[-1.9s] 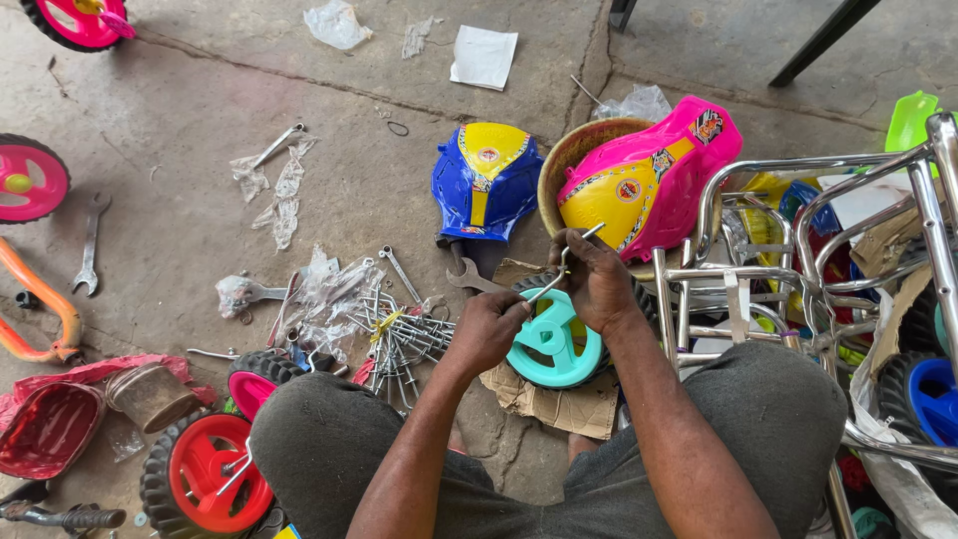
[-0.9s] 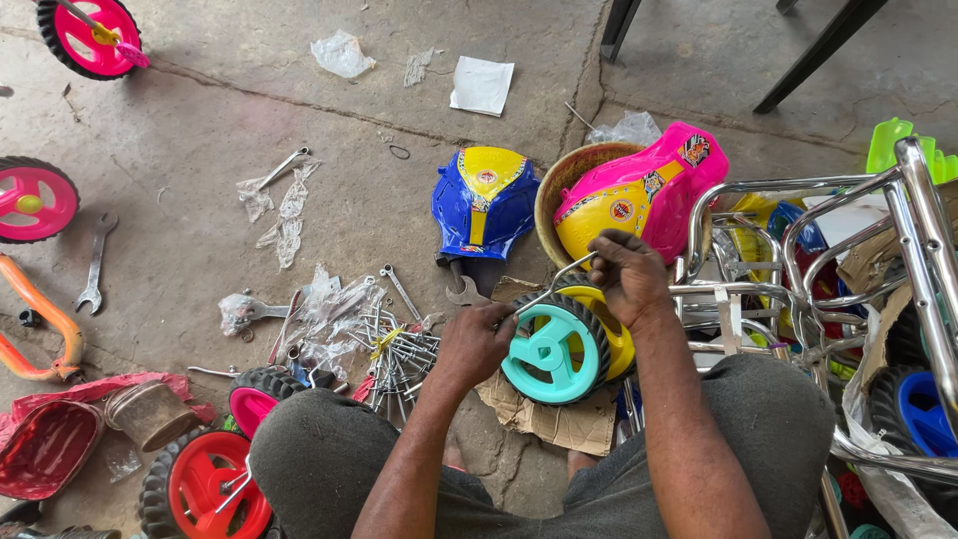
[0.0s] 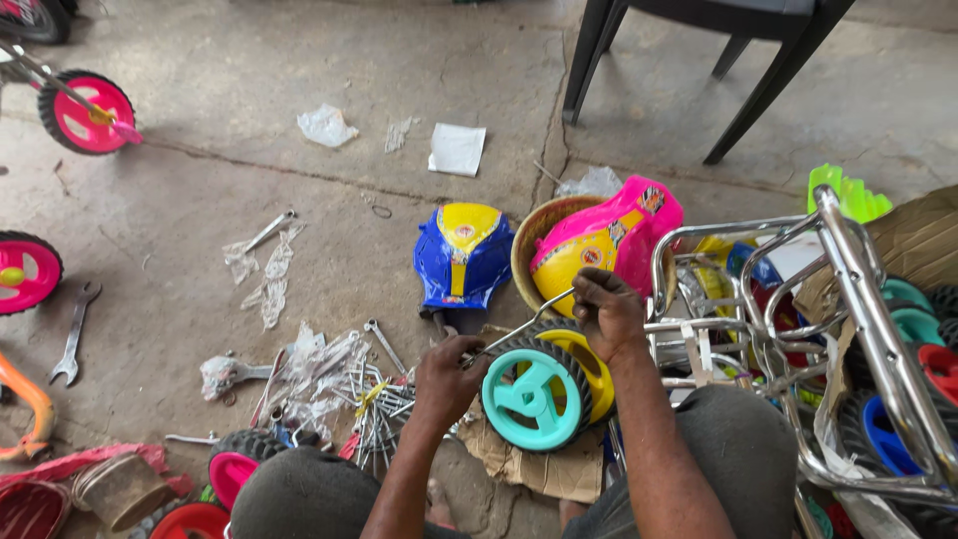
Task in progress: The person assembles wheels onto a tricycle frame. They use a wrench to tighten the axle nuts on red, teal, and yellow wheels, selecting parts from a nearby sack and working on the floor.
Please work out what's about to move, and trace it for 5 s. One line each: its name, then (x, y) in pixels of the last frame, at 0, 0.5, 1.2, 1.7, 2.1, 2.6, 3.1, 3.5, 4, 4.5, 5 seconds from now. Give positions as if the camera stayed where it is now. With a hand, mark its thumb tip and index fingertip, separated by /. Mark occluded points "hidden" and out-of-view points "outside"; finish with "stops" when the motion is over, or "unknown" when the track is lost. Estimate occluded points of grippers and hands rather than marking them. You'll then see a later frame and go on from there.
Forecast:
bent metal crank axle: (530, 322) (518, 308) (522, 320) (529, 336) (518, 342) (512, 346) (482, 307) (561, 290) (507, 285) (482, 320) (456, 335)
teal wheel with black tire: (533, 395) (533, 395) (533, 395) (533, 395) (533, 395) (533, 395) (533, 395) (533, 395) (525, 404) (399, 275) (388, 251)
left hand: (487, 358)/(478, 342) (488, 346)/(476, 330) (490, 362)/(479, 335) (500, 375)/(491, 362) (487, 373)/(485, 361) (463, 368)/(467, 360) (478, 350)/(485, 354) (531, 300)/(534, 300) (522, 398)/(516, 359) (380, 301)/(354, 291) (363, 291)/(343, 276)
right hand: (584, 281)/(586, 274) (488, 349)/(486, 346) (516, 318)/(510, 314) (527, 311)/(530, 302) (540, 307)/(540, 299) (578, 282)/(570, 283) (511, 328)/(506, 355) (539, 346)/(536, 358) (537, 345)/(537, 343) (522, 366)/(508, 364) (509, 384)/(495, 383)

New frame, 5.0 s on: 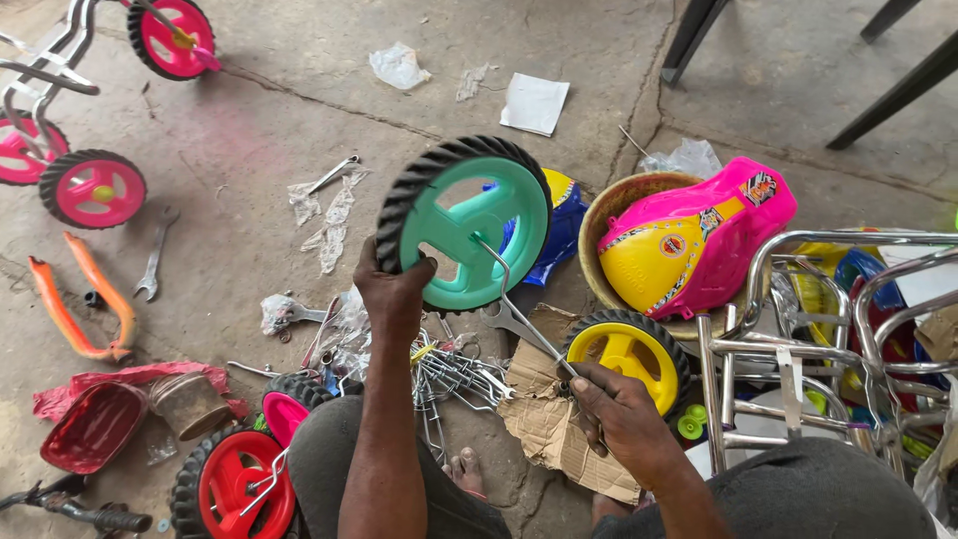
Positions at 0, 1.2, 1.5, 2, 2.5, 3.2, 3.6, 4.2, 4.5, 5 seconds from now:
bent metal crank axle: (524, 319) (558, 276) (555, 272) (566, 275) (552, 275) (507, 305) (535, 321) (557, 325) stops
teal wheel with black tire: (467, 225) (604, 313) (606, 311) (614, 322) (591, 329) (526, 346) (531, 351) (548, 355) stops
left hand: (430, 261)/(412, 241) (555, 344)/(543, 303) (570, 345)/(548, 311) (557, 356)/(549, 322) (551, 291)/(547, 256) (529, 317)/(516, 320) (551, 334)/(538, 336) (568, 342)/(560, 340) (553, 351)/(555, 335) (510, 337)/(481, 305)
right hand: (578, 385)/(560, 377) (588, 348)/(588, 353) (594, 349)/(592, 352) (595, 342)/(587, 349) (574, 372)/(577, 345) (649, 328)/(657, 315) (600, 310)/(607, 301) (577, 304)/(578, 299) (567, 307)/(573, 307) (581, 308)/(573, 308)

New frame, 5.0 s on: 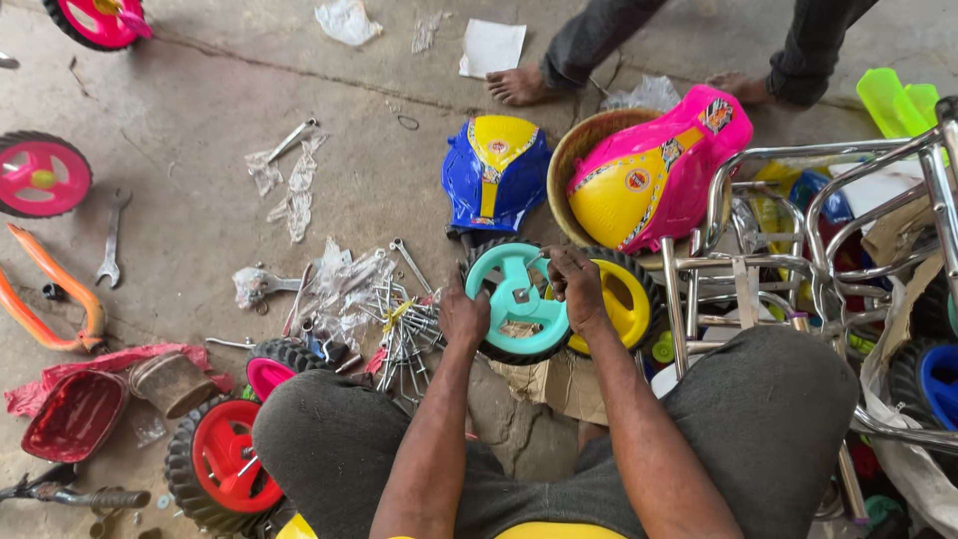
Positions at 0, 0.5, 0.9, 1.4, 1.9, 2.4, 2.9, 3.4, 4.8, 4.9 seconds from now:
right hand: (549, 258)/(542, 260) (524, 306)/(523, 294) (526, 307)/(521, 297) (519, 307)/(519, 295) (523, 303)/(517, 296) (551, 277)/(548, 269) (550, 258)/(545, 250) (551, 253)/(548, 254) (538, 300)/(532, 276) (535, 298)/(530, 272)

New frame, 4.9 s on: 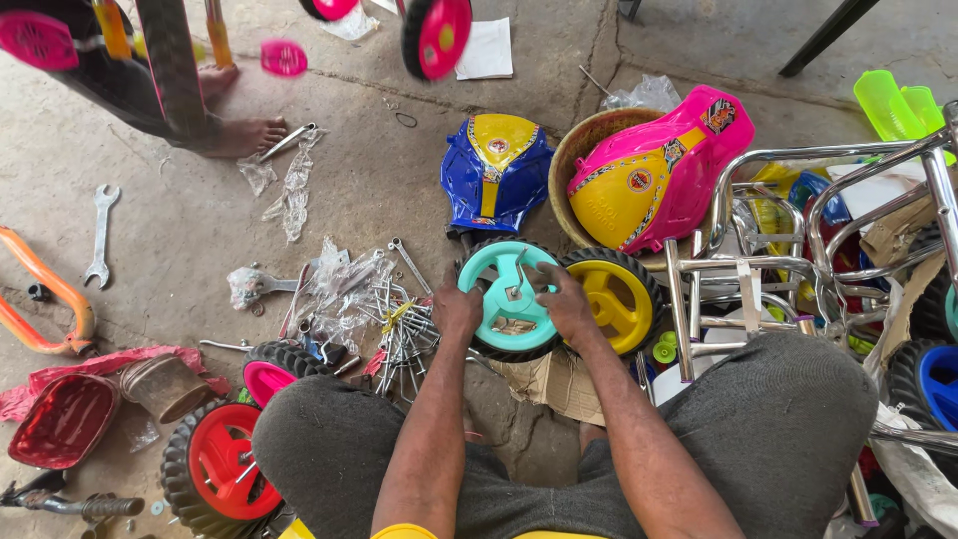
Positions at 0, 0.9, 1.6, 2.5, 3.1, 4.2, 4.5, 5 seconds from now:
right hand: (538, 299)/(533, 274) (530, 299)/(528, 277) (513, 302)/(532, 289) (515, 296)/(535, 286) (530, 287)/(534, 276) (518, 276)/(527, 269) (538, 295)/(533, 263) (533, 308)/(525, 277)

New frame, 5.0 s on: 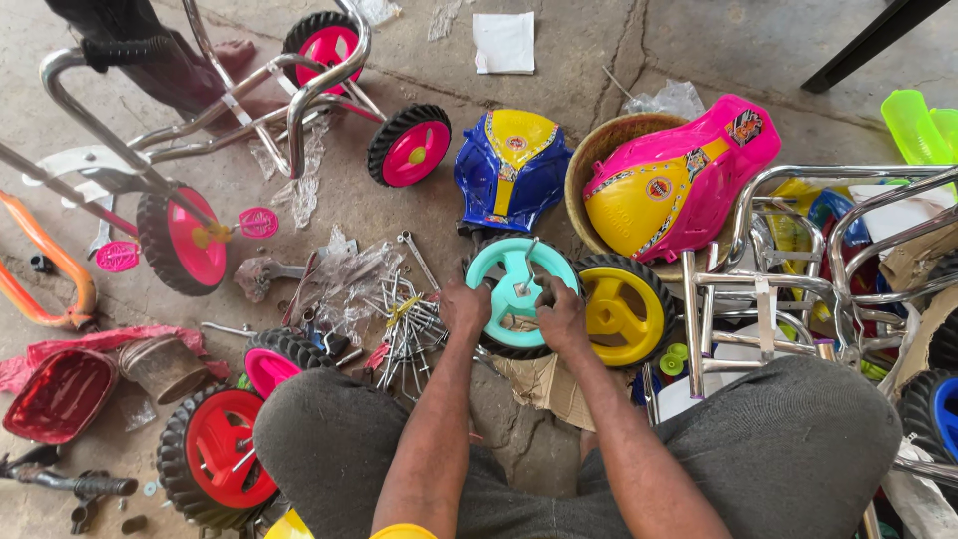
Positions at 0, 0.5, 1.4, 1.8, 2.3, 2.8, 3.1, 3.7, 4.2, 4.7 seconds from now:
bent metal crank axle: (528, 268) (531, 267) (554, 273) (552, 247) (433, 230) (496, 218) (495, 235) (528, 267) (551, 304) (543, 309)
teal wheel with black tire: (521, 293) (521, 296) (528, 302) (497, 246) (407, 258) (447, 244) (439, 252) (472, 256) (496, 280) (489, 290)
dark open-end wrench: hidden hidden hidden hidden (524, 284) (548, 276) (566, 270) (562, 239) (550, 274) (542, 282)
left hand: (483, 285)/(463, 266) (483, 288)/(460, 257) (458, 260)/(472, 259) (463, 252)/(488, 252) (418, 248)/(442, 243) (436, 240)/(454, 235) (459, 245)/(480, 231) (487, 254)/(506, 230) (509, 243)/(525, 201) (501, 257)/(522, 225)
right hand: (549, 308)/(542, 277) (533, 300)/(539, 279) (533, 269)/(539, 287) (549, 228)/(526, 248) (511, 309)/(513, 302) (485, 315)/(488, 320) (553, 294)/(555, 285) (582, 262)/(575, 241) (574, 274)/(563, 254) (560, 273)/(563, 255)

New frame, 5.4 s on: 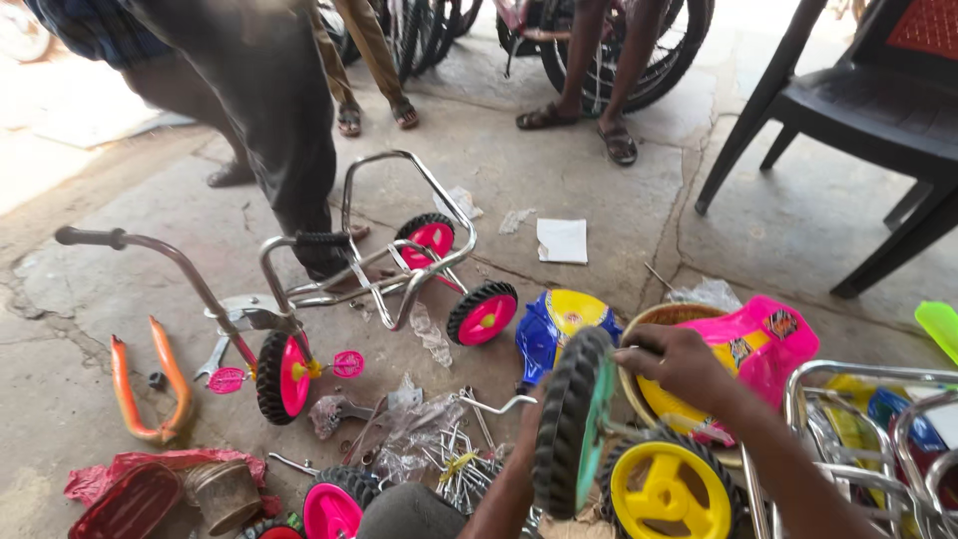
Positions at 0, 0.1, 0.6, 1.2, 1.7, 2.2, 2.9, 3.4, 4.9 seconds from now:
bent metal crank axle: (516, 400) (612, 440) (607, 388) (603, 377) (524, 380) (529, 387) (618, 412) (622, 398) (624, 409)
teal wheel with black tire: (575, 422) (572, 425) (551, 387) (552, 377) (576, 393) (585, 403) (567, 395) (571, 378) (578, 397)
dark open-end wrench: (613, 405) (612, 405) (597, 398) (580, 417) hidden hidden (609, 398) (598, 403) (668, 363)
left hand: (572, 366)/(596, 356) (572, 366)/(597, 356) (546, 361)/(577, 353) (532, 349)/(560, 347) (563, 359)/(596, 366) (575, 372)/(608, 390) (547, 365)/(581, 371) (543, 369)/(571, 369) (565, 396)/(568, 386)
right hand: (619, 358)/(622, 348) (633, 359)/(629, 371) (621, 402)/(625, 418) (565, 481)/(567, 445) (592, 386)/(609, 372) (624, 418)/(618, 402) (631, 392)/(631, 388) (608, 411)/(595, 417) (646, 375)/(646, 374)

